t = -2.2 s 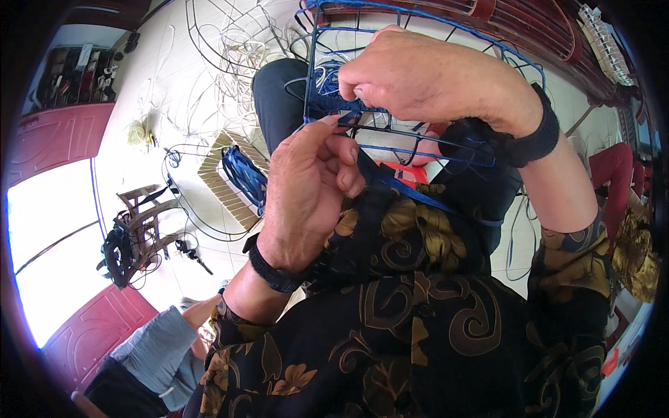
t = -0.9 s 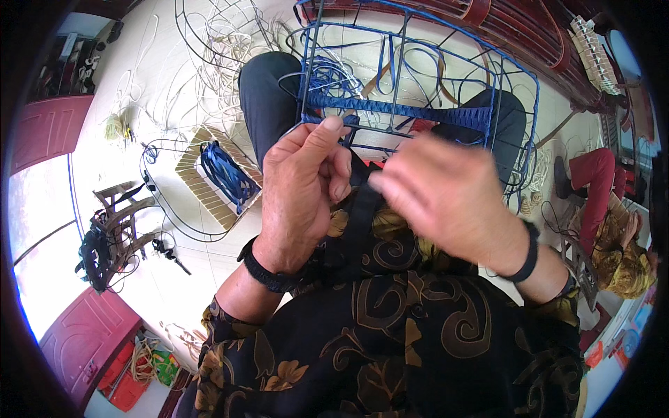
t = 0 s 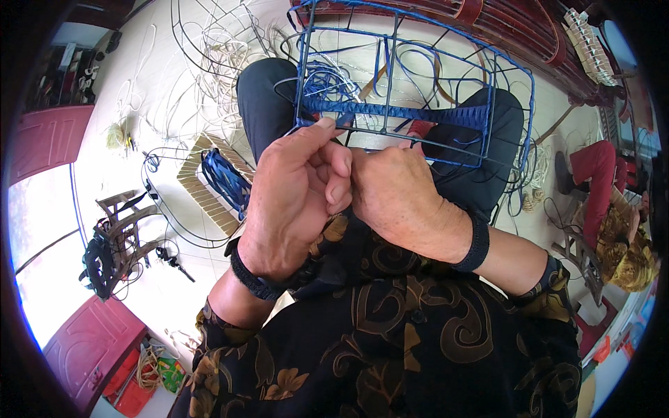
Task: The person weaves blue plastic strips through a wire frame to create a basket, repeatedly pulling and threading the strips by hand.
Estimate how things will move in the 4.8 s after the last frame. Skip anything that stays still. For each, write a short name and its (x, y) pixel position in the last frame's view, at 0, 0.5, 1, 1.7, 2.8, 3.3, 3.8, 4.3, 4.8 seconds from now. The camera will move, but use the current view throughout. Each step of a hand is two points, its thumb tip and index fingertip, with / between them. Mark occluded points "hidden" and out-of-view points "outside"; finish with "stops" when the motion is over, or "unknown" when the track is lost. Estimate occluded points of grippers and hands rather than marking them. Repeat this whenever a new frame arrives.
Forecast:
blue wire basket frame: (408, 92) (407, 89) (409, 75) (364, 45) (377, 37) (379, 45) (398, 77) (405, 83) (407, 43)
long blue plastic strip: (345, 123) (342, 121) (349, 112) (340, 118) (348, 119) (372, 178) (354, 139) (368, 161) (354, 143)
left hand: (318, 117)/(339, 143) (319, 121)/(333, 140) (319, 119)/(330, 113) (326, 137)/(346, 123) (315, 115)/(343, 106) (332, 125)/(351, 123) (328, 131)/(343, 140) (347, 145)/(337, 164) (341, 158)/(349, 168)
right hand: (355, 176)/(361, 174) (349, 185)/(354, 183) (379, 129)/(388, 127) (356, 111)/(353, 100) (369, 115)/(370, 104) (389, 132)/(383, 123) (378, 167)/(386, 161) (391, 165)/(373, 141) (368, 107)/(364, 99)

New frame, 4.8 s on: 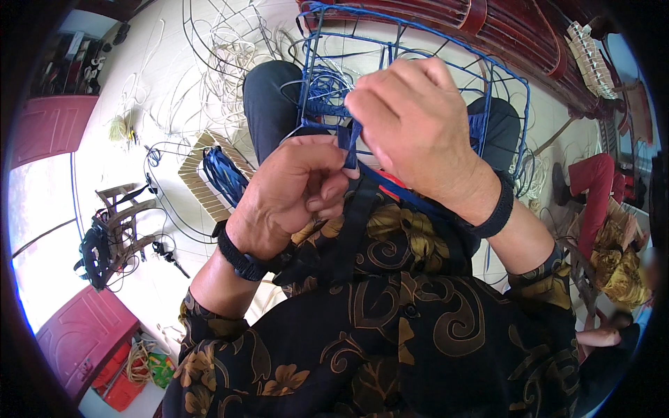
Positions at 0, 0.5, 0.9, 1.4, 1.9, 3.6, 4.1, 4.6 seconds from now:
blue wire basket frame: (408, 52) (406, 91) (394, 112) (409, 103) (403, 94) (420, 97) stops
long blue plastic strip: (353, 144) (437, 136) (397, 130) (449, 124) (343, 196) (491, 191) (373, 208) (374, 211)
left hand: (341, 158)/(348, 168) (354, 155)/(361, 171) (335, 151)/(346, 168) (335, 147)/(341, 169) (342, 165)/(344, 181) (346, 148)/(360, 133) (328, 163)/(342, 153) (323, 164)/(339, 155)
right hand: (368, 111)/(364, 103) (486, 72)/(448, 60) (393, 91)/(380, 43) (454, 94)/(456, 22) (484, 128)/(475, 84) unknown

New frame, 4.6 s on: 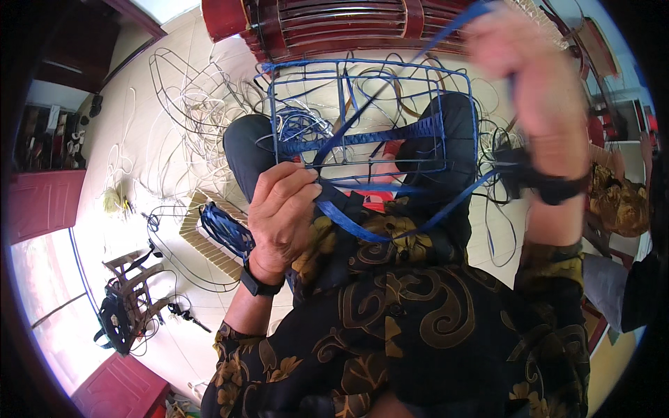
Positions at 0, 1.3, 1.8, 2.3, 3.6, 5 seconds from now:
long blue plastic strip: (350, 224) (360, 127) (356, 216) (350, 217) (344, 213) (351, 212)
right hand: (495, 49)/(472, 39) (461, 76)/(454, 66) (613, 184)/(618, 177) (385, 143)/(382, 128) (425, 126)/(418, 115) (472, 106)/(466, 88)

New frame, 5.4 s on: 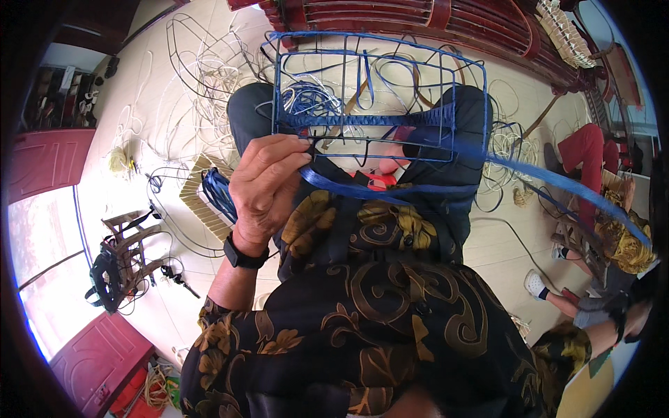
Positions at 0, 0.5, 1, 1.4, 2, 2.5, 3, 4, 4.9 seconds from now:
blue wire basket frame: (374, 99) (377, 102) (369, 93) (371, 98) (379, 102) (367, 102) (373, 100) (310, 107) (333, 94)
long blue plastic strip: (350, 190) (353, 189) (339, 184) (347, 193) (347, 190) (377, 108) (345, 200) (332, 115) (317, 97)
left hand: (300, 167)/(306, 156) (298, 168)/(305, 156) (296, 167)/(308, 155) (299, 168)/(308, 157) (299, 168)/(307, 156) (297, 170)/(307, 159) (305, 178)/(313, 162) (271, 109)/(275, 102) (291, 127)/(292, 102)
right hand: (637, 250)/(643, 240) (611, 199)/(615, 180) (381, 132)/(389, 128) (636, 207)/(635, 200) (619, 199)/(621, 184) (480, 108)/(471, 93) (613, 251)/(616, 246) (346, 112)/(335, 94) (345, 63)/(354, 55)

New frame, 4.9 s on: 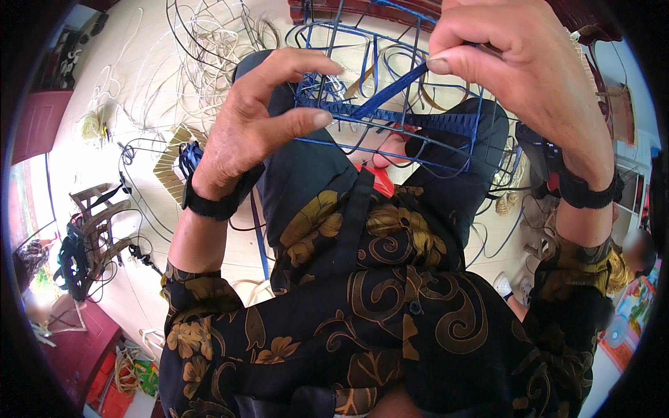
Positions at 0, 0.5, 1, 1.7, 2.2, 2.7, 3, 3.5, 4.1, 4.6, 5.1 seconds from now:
blue wire basket frame: (402, 92) (415, 94) (424, 101) (429, 104) (425, 101) (425, 98) (423, 98) (424, 98) (426, 72) (425, 47) (391, 94)
long blue plastic strip: (391, 92) (355, 164) (336, 150) (329, 169) (332, 158) (331, 156) (335, 158) (333, 155) (346, 174) (345, 161) (364, 74)
left hand: (327, 117)/(334, 85) (331, 131)/(336, 119) (312, 127)/(335, 98) (340, 143)/(337, 129) (338, 145)/(339, 131) (284, 118)/(295, 102) (304, 135)/(317, 119) (319, 139)/(331, 118) (317, 140)/(336, 118) (323, 129)/(339, 114) (307, 89)/(315, 64)
right hand: (442, 65)/(453, 59) (374, 244)/(381, 237) (342, 217)/(347, 209) (322, 239)/(332, 232) (325, 210)/(329, 201) (340, 218)/(348, 209) (353, 227)/(361, 219) (342, 215)/(347, 206) (367, 138)/(381, 133) (360, 109)/(343, 102) (388, 43)/(378, 32)

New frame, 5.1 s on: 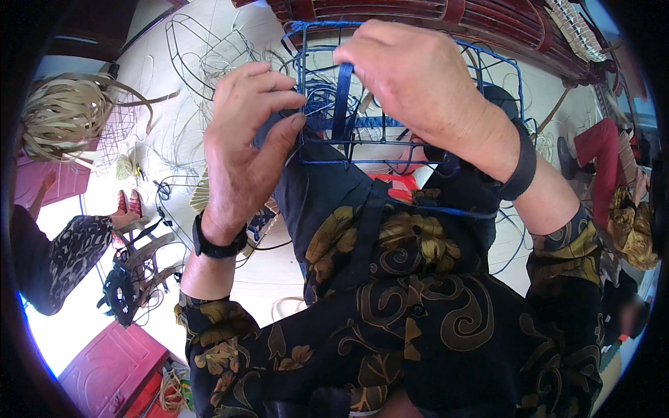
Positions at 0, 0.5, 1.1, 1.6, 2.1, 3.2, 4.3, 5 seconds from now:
blue wire basket frame: (374, 111) (400, 106) (371, 117) (373, 115) (374, 122) (375, 127) (385, 123) (386, 118)
long blue plastic strip: (343, 99) (345, 50) (303, 43) (324, 60) (313, 70) (309, 85) (315, 79) (316, 63)
left hand: (298, 123)/(298, 101) (359, 78)/(349, 79) (328, 56)/(316, 63) (324, 44)/(314, 53) (319, 47)/(312, 53) (312, 49)/(311, 46) (314, 54)/(315, 46) (315, 49)/(316, 33)
right hand: (358, 65)/(346, 57) (376, 8)/(380, 5) outside outside (318, 33)/outside (324, 38)/(319, 37) (344, 27)/(342, 22) outside

